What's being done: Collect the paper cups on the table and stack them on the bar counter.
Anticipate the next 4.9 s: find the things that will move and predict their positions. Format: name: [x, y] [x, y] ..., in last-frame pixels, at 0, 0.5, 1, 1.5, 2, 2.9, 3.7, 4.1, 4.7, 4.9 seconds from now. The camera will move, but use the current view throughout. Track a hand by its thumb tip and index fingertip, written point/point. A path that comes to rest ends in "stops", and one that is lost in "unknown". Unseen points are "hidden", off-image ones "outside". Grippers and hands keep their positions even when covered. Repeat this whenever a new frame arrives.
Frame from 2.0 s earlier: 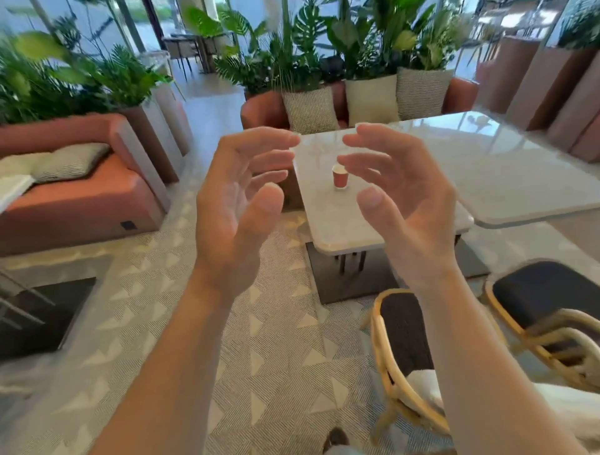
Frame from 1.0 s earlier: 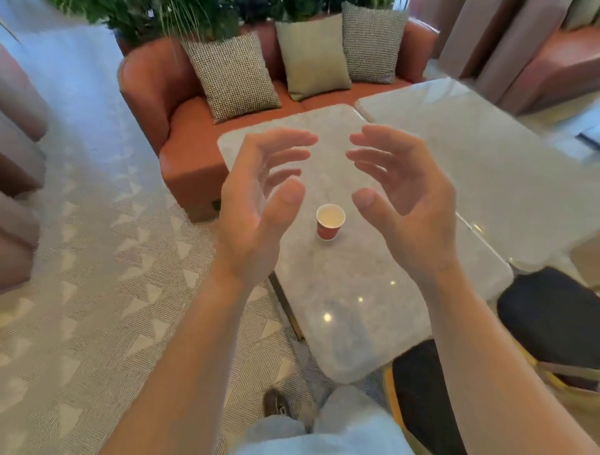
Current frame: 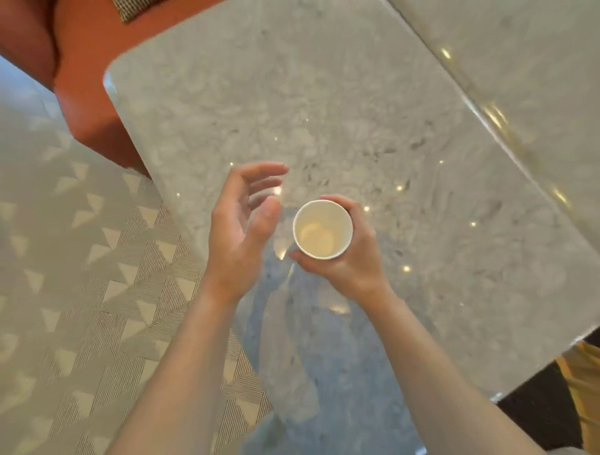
red paper cup: [322, 231] [564, 256] hidden hidden hidden hidden hidden hidden hidden hidden
right hand: [290, 255]/[323, 203] [446, 266]/outside unknown

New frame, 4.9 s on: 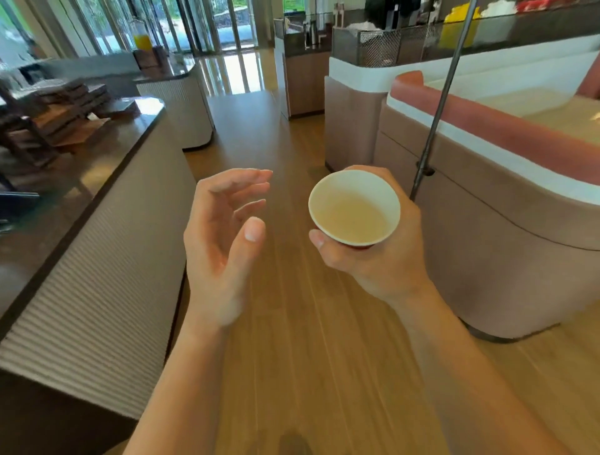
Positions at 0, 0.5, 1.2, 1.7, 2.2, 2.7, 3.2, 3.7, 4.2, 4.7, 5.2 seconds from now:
red paper cup: [354, 211] [313, 126] [291, 77] [290, 53] [270, 47] [274, 44] [286, 34] [285, 32] [297, 29] [330, 22] [360, 20]
left hand: [256, 201]/[252, 175] [260, 109]/[258, 107] [258, 60]/[257, 60] [268, 36]/[265, 39] [249, 38]/[249, 40] [258, 33]/[258, 37] [273, 22]/[272, 24] [272, 23]/[272, 25] [286, 19]/[288, 21] [318, 12]/[321, 13] [353, 12]/[358, 14]
right hand: [315, 232]/[347, 171] [289, 125]/[302, 102] [275, 72]/[284, 59] [280, 48]/[286, 37] [260, 43]/[264, 34] [265, 40]/[269, 32] [279, 30]/[283, 23] [277, 29]/[281, 23] [290, 25]/[295, 21] [322, 19]/[328, 15] [355, 19]/[362, 15]

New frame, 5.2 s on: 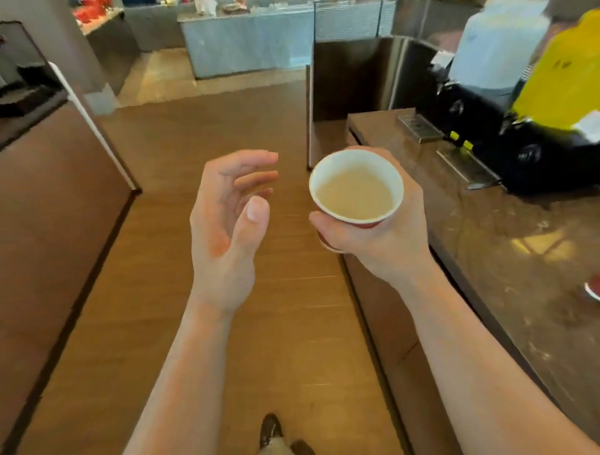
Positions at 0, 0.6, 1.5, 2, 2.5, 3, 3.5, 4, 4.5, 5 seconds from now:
red paper cup: [355, 193] [557, 156] outside outside outside outside stops
stack of red paper cups: [593, 287] [593, 287] [593, 287] [593, 287] [593, 287] [593, 287] [593, 287] outside outside outside
left hand: [267, 180]/[272, 155] [511, 119]/[512, 122] outside outside outside outside outside outside outside outside
right hand: [314, 210]/[341, 155] [508, 160]/[569, 134] outside outside outside outside outside outside outside outside

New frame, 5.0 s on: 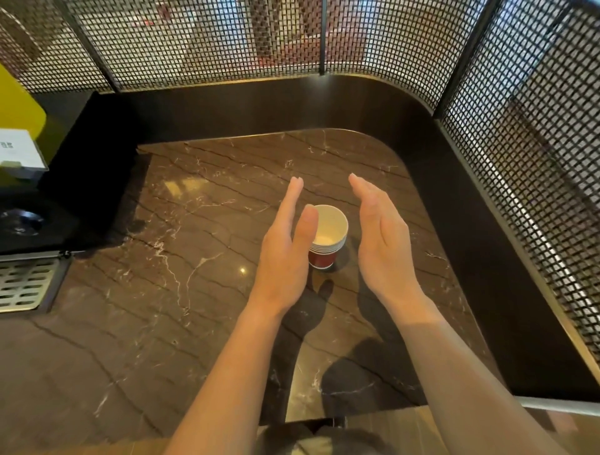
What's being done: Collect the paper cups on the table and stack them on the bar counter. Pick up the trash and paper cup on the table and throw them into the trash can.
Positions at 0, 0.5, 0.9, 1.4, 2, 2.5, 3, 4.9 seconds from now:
red paper cup: [322, 257] [321, 258] [247, 243] [238, 250] [250, 419] hidden hidden hidden
stack of red paper cups: [326, 233] [318, 232] [241, 216] [236, 226] [236, 382] hidden hidden hidden
left hand: [322, 208]/[304, 167] [313, 223]/[305, 212] [232, 209]/[208, 187] [228, 216]/[220, 194] unknown
right hand: [359, 195]/[349, 174] [335, 225]/[336, 201] [263, 209]/[264, 184] [259, 226]/[269, 202] outside unknown

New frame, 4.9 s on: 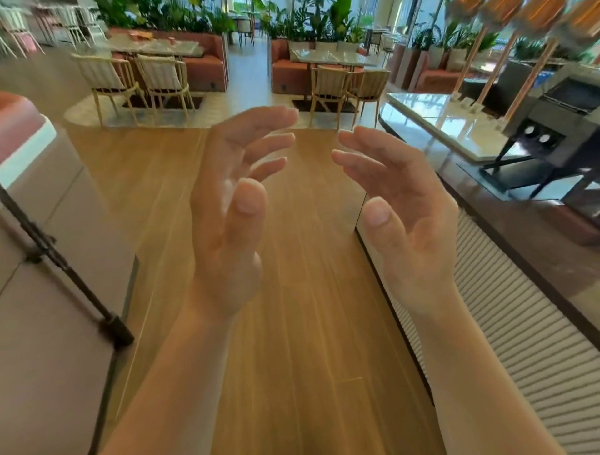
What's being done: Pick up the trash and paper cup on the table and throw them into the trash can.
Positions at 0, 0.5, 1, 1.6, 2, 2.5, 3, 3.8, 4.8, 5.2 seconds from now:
right hand: [368, 176]/[366, 126] [338, 80]/[333, 71] [280, 55]/[276, 48] [241, 29]/[241, 27] [245, 18]/[243, 16] [232, 17]/[231, 16] [210, 5]/[208, 5] [208, 1]/[207, 1] outside outside

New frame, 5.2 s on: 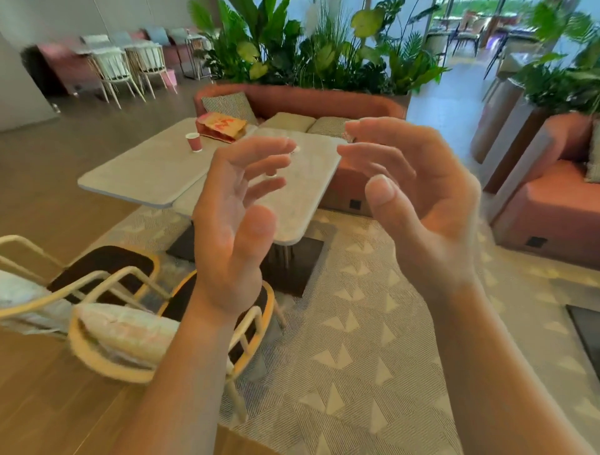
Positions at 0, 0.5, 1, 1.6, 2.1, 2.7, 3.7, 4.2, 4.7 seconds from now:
crumpled paper scraps: [295, 148] [295, 148] [295, 148] [295, 148] [295, 148] [294, 144] [284, 130] [280, 142] [267, 123]
red paper cup: [271, 171] [271, 171] [271, 171] [271, 171] [271, 171] [271, 171] [271, 171] [271, 171] [254, 141]
left hand: [268, 178]/[279, 141] [288, 85]/[292, 84] [280, 68]/[283, 61] [292, 117]/[291, 116] [284, 135]/[283, 144] [290, 128]/[294, 138] [281, 119]/[271, 126] [283, 157]/[260, 162] [263, 138]/[250, 129]
right hand: [377, 158]/[369, 122] [327, 80]/[327, 76] [298, 53]/[297, 52] [298, 108]/[296, 110] [295, 133]/[292, 137] [286, 143]/[285, 144] [274, 126]/[276, 128] [270, 138]/[273, 141] [257, 115]/[256, 120]

